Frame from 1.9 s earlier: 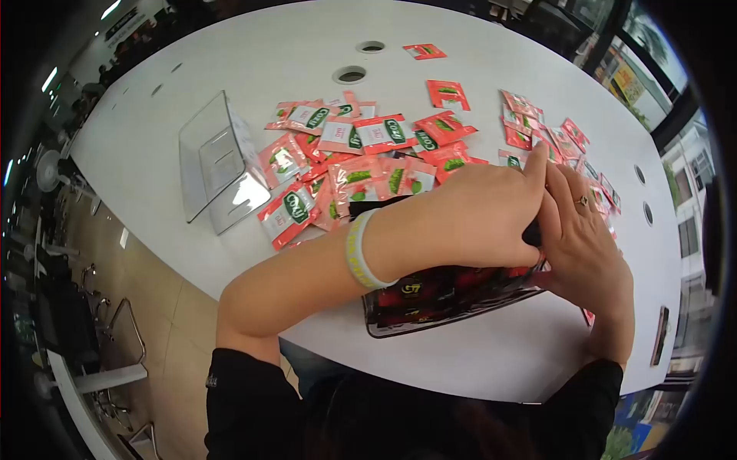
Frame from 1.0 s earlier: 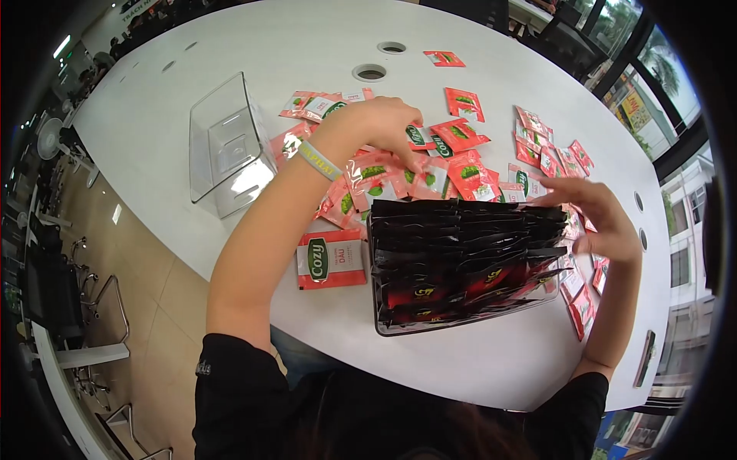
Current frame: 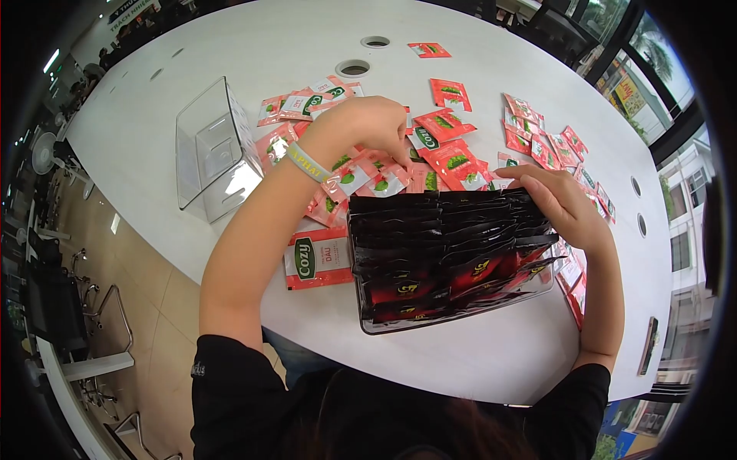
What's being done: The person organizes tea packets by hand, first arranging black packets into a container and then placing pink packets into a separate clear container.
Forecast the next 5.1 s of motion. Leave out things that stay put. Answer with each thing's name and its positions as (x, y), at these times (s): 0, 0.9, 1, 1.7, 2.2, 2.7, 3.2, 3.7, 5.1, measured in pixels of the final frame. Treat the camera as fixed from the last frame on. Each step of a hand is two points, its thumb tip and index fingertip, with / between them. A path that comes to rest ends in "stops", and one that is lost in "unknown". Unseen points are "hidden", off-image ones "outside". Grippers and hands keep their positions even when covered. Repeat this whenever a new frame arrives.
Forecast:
black and red G7 packet: (443, 158) (572, 172) (582, 186) (579, 219) (597, 225) (577, 275) (547, 275) (519, 275) (530, 268)
left hand: (398, 162)/(376, 152) (542, 131)/(535, 117) (565, 172)/(564, 154) (515, 301)/(546, 224) (509, 275)/(537, 188) (510, 268)/(546, 195) (501, 267)/(551, 193) (489, 264)/(557, 202) (521, 277)/(550, 192)
right hand: (528, 180)/(505, 177) (628, 139)/(552, 116) (595, 170)/(565, 112) (594, 218)/(593, 198) (615, 241)/(615, 219) (589, 288)/(630, 249) (560, 276)/(591, 263) (512, 309)/(535, 264) (531, 281)/(557, 241)

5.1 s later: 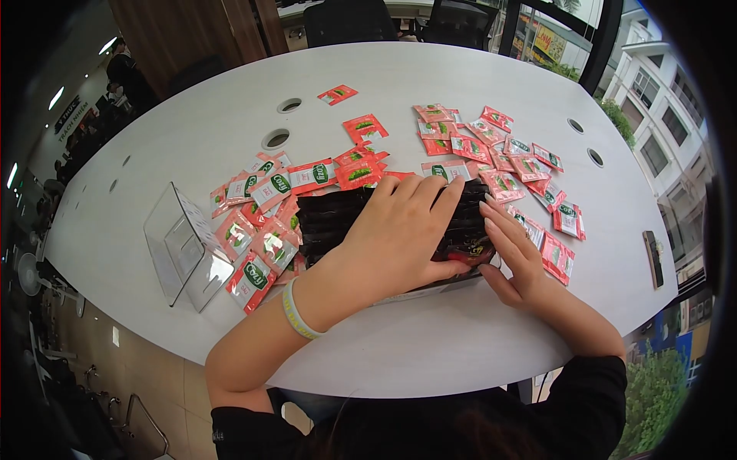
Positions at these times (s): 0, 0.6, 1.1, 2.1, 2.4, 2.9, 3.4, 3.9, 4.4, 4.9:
left hand: (462, 267)/(455, 183) (460, 265)/(455, 183) (460, 265)/(456, 182) (456, 275)/(449, 189) (461, 278)/(462, 209) (463, 294)/(475, 229) (469, 272)/(476, 220) (470, 269)/(476, 213) (468, 272)/(475, 211) (472, 275)/(474, 213)

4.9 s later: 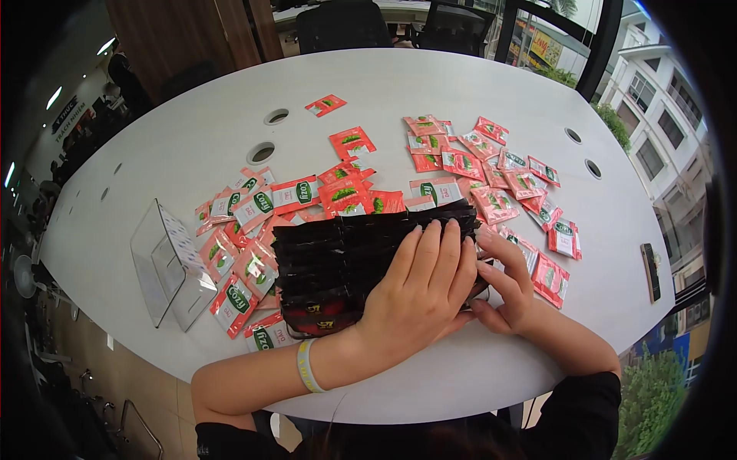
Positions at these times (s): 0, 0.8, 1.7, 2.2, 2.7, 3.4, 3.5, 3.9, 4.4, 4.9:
left hand: (458, 306)/(461, 245) (463, 302)/(464, 248) (459, 304)/(467, 259) (460, 297)/(466, 259) (459, 299)/(465, 258) (459, 300)/(464, 257) (456, 302)/(461, 259) (453, 301)/(456, 267) stops

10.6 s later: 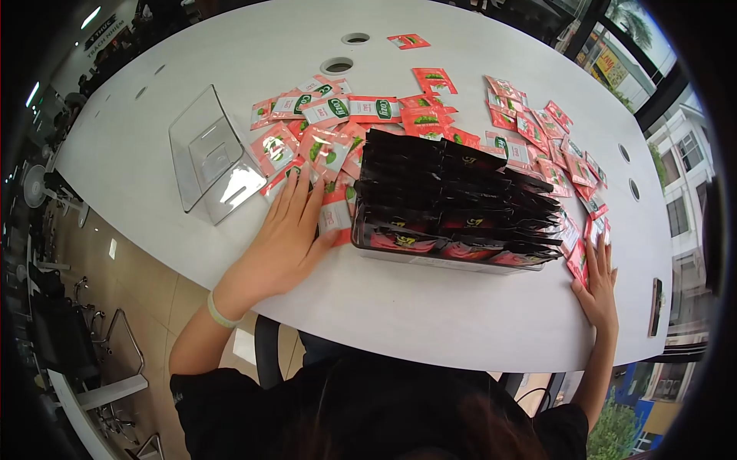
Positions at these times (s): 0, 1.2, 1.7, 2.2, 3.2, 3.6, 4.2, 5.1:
large bunch of pink Cozy tea packets: (334, 138) (428, 115) (428, 135) (443, 133) (462, 119) (468, 117) (465, 119) (458, 115)
smaller bunch of pink Cozy tea packets: (548, 155) (525, 130) (524, 140) (533, 153) (522, 135) (523, 133) (523, 139) (517, 136)
single pink tea packet: (408, 41) (408, 41) (437, 48) (481, 73) stops
left hand: (331, 234)/(316, 178) (426, 90)/(429, 72) (444, 65)/(429, 53) (442, 110)/(415, 80) (462, 88)/(456, 65) (465, 152)/(458, 119) (480, 139)/(473, 112) (468, 80)/(442, 67)
right hand: (566, 282)/(589, 240) (569, 131)/(546, 120) (523, 107)/(525, 93) (551, 215)/(555, 152) (544, 162)/(546, 144) (525, 179)/(527, 136) (518, 188)/(532, 136) (513, 195)/(518, 150)

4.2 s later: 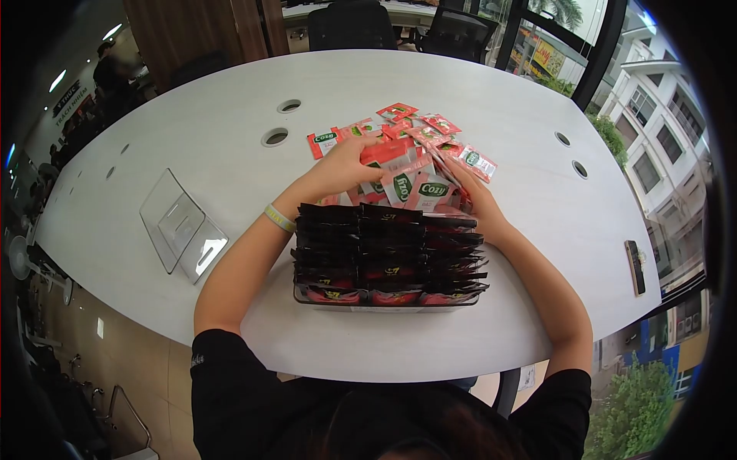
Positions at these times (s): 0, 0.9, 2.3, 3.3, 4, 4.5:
smaller bunch of pink Cozy tea packets: (441, 164) (437, 163) (444, 167) (457, 163) stops
left hand: (392, 179)/(388, 156) (370, 132)/(353, 124) (370, 128)/(356, 127) (190, 132)/(217, 10) unknown
right hand: (442, 210)/(444, 160) (441, 218)/(435, 177) (455, 207)/(442, 172) (436, 223)/(437, 176) stops

